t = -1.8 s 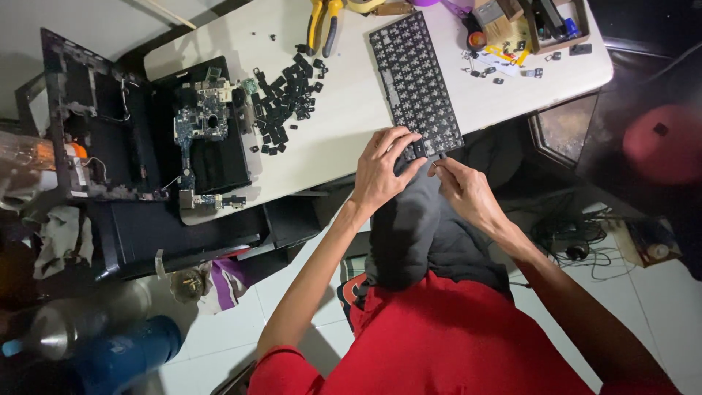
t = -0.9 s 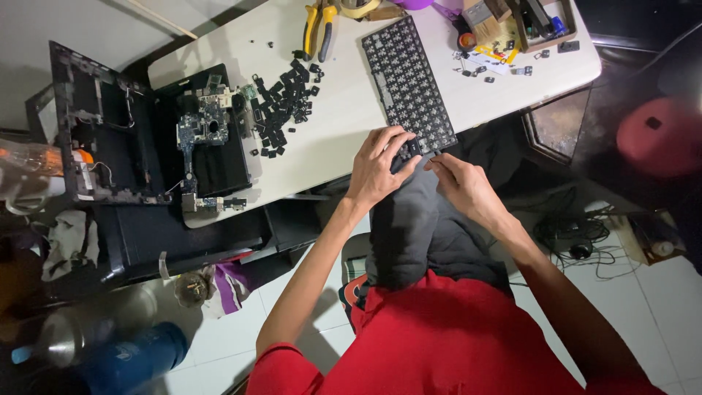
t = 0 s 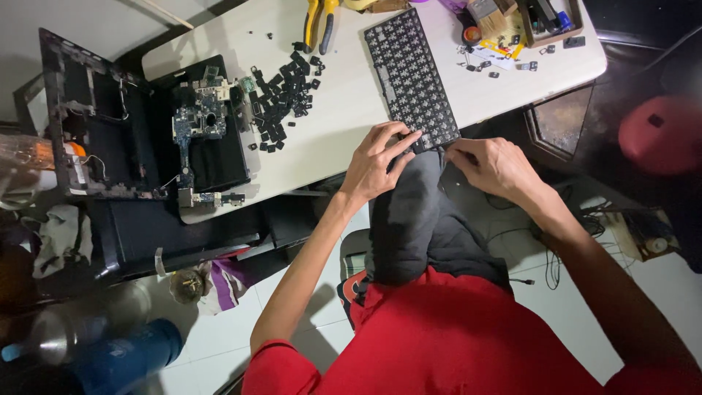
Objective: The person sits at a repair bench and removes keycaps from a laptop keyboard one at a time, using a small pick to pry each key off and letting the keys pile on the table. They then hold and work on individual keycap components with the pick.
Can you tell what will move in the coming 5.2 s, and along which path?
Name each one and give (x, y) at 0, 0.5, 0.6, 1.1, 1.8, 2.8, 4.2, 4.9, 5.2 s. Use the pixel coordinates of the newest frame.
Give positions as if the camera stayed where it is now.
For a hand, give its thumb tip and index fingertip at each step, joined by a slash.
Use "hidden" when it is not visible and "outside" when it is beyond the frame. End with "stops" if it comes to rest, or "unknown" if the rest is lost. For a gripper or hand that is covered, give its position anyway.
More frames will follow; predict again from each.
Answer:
right hand: (456, 157)/(455, 157) (455, 155)/(460, 159) (456, 159)/(462, 162) (451, 151)/(458, 155) (452, 159)/(459, 162) (447, 179)/(440, 167) (449, 169)/(442, 162) (445, 164)/(441, 161) (444, 162)/(435, 162)

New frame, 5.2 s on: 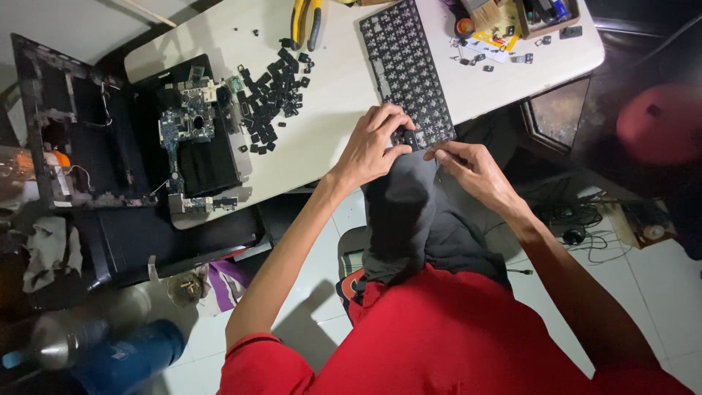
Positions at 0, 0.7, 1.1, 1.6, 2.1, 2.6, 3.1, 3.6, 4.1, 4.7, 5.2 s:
black laptop keyboard: (407, 76) (407, 80) (410, 78) (406, 76) (407, 78) (403, 79) (403, 78) (388, 91) (426, 93) (444, 133) (441, 130)
small orange-handled screwdriver pick: (445, 154) (438, 151) (438, 154) (446, 137) (436, 132) (437, 126) (438, 121) (439, 115) (459, 96) (435, 148) (419, 183)
left hand: (414, 149)/(411, 129) (416, 154)/(409, 128) (418, 150)/(414, 127) (415, 153)/(410, 129) (413, 152)/(406, 127) (409, 153)/(404, 127) (407, 154)/(402, 128) (383, 165)/(380, 142) (365, 161)/(373, 142) (376, 126)/(376, 114) (381, 101)/(376, 90)
right hand: (437, 156)/(428, 157) (437, 157)/(432, 153) (438, 164)/(435, 165) (451, 144)/(446, 136) (439, 131)/(436, 126) (430, 136)/(429, 135) (431, 148)/(428, 145) (421, 121)/(443, 127) (439, 102)/(446, 123) (441, 153)/(431, 169) (409, 189)/(405, 195)

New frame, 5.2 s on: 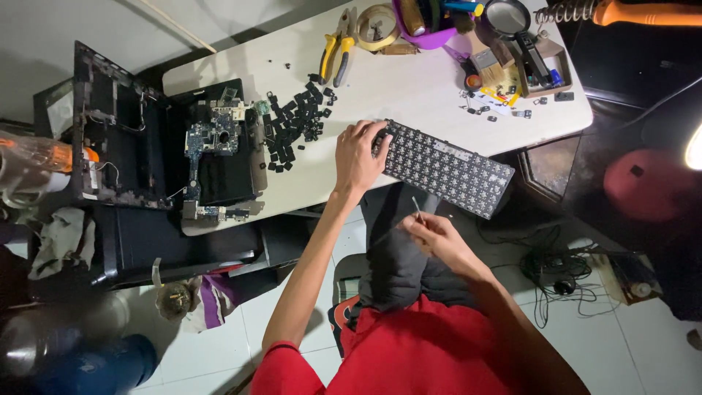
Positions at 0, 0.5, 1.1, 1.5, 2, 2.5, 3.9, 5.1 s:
black laptop keyboard: (442, 168) (442, 165) (439, 163) (438, 162) (430, 160) (425, 162) (432, 182) (428, 181)
small orange-handled screwdriver pick: (419, 214) hidden hidden hidden hidden (461, 133) (422, 149) hidden
left hand: (390, 138)/(386, 127) (399, 126)/(393, 126) (400, 120)/(396, 121) (412, 103)/(415, 102) (388, 130)/(389, 118) (384, 132)/(383, 116) (397, 143)/(402, 131) (398, 146)/(400, 129)
right hand: (409, 218)/(405, 224) (436, 207)/(451, 184) (438, 200)/(442, 183) (435, 200)/(440, 182) (426, 200)/(431, 184) (452, 139)/(454, 131) (421, 157)/(415, 147) (423, 149)/(419, 143)

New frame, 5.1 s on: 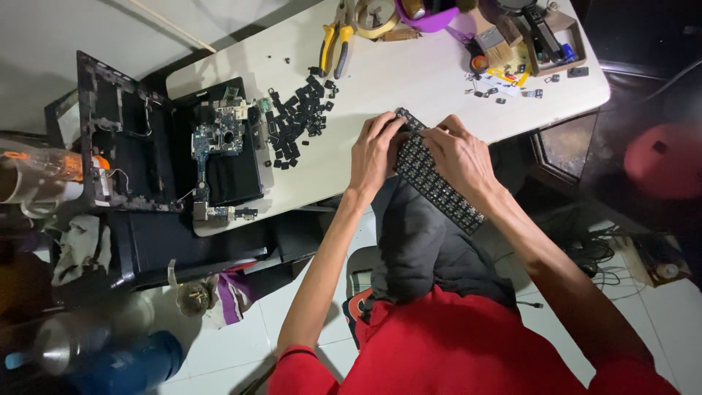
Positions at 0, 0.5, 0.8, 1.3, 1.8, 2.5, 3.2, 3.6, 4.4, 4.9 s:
black laptop keyboard: (435, 172) (421, 192) (409, 191) stops
small orange-handled screwdriver pick: hidden (450, 146) (447, 150) (445, 151) (446, 153) (438, 149) (439, 151) (437, 153) (444, 147) (441, 146)
left hand: (403, 136)/(405, 119) (415, 140)/(419, 123) (417, 142)/(426, 125) (421, 144)/(424, 126) stops
right hand: (429, 140)/(425, 133) (454, 152)/(449, 144) (457, 163)/(449, 150) (451, 163)/(442, 149) (452, 160)/(441, 148) (443, 161)/(434, 155) (443, 162)/(439, 155) (440, 162)/(435, 156) (451, 160)/(446, 152) (450, 155)/(442, 151)

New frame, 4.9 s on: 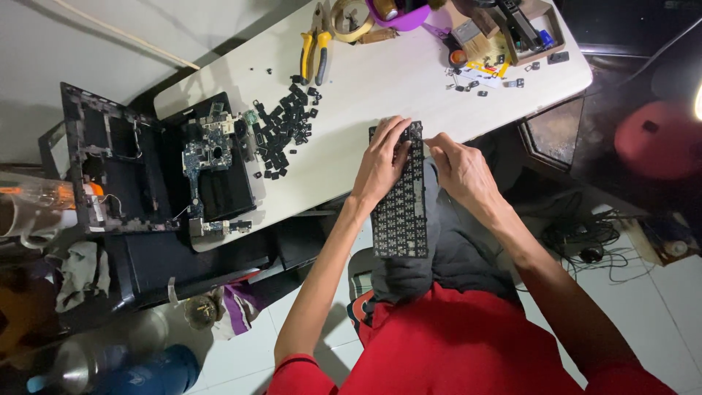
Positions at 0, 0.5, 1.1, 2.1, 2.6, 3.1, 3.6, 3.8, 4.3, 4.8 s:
black laptop keyboard: (397, 190) (397, 189) (398, 189) (400, 191) (400, 192) (389, 191) (380, 182) (378, 179) (372, 173) (364, 175)
small orange-handled screwdriver pick: (426, 142) (422, 138) hidden (431, 174) (429, 173) (421, 174) (417, 174) (411, 173) (408, 174) (411, 193)
long black keycap: hidden hidden hidden hidden (376, 117) (367, 117) (379, 101) (389, 89) (404, 78) (421, 82)
left hand: (408, 141)/(410, 118) (410, 143)/(413, 118) (406, 144)/(413, 115) (397, 132)/(391, 103) (382, 127)/(375, 101) (364, 120)/(361, 98) (380, 101)/(381, 83) (386, 86)/(392, 78) (395, 71)/(405, 68) (410, 78)/(416, 79)
right hand: (435, 150)/(428, 146) (429, 147)/(422, 145) (426, 152)/(419, 146) (416, 181)/(426, 193) (420, 176)/(427, 191) (411, 177)/(419, 188) (401, 172)/(411, 185) (397, 173)/(405, 186) (393, 175)/(398, 186) (400, 195)/(409, 210)

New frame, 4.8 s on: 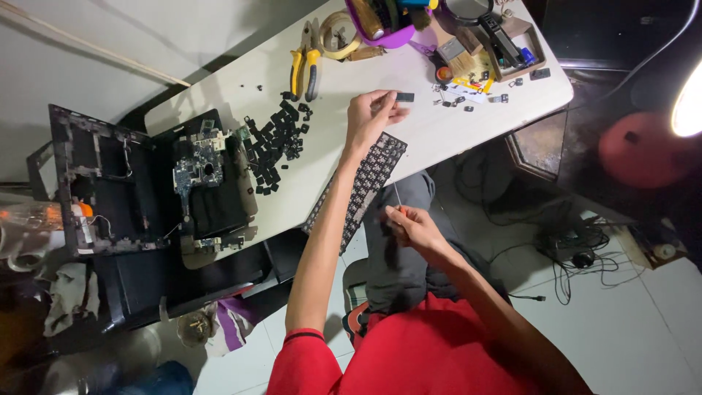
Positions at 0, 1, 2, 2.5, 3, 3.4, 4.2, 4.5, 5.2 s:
small orange-handled screwdriver pick: (399, 204) (485, 178) (483, 198) (481, 209) (479, 211) (478, 212) (458, 194) (437, 185) (399, 165)
long black keycap: (405, 97) (431, 125) stops
left hand: (394, 93)/(400, 93) (418, 126)/(420, 123) (378, 154)/(382, 149) (389, 152)/(387, 149) (393, 152)/(389, 148) (392, 152)/(389, 147) (387, 149)/(386, 148) stops
right hand: (389, 207)/(398, 222) (462, 176)/(463, 172) (462, 199)/(462, 197) (460, 211)/(461, 209) (459, 214)/(461, 211) (459, 215)/(459, 213) (443, 200)/(444, 198) (422, 188)/(426, 186) (403, 174)/(394, 163)

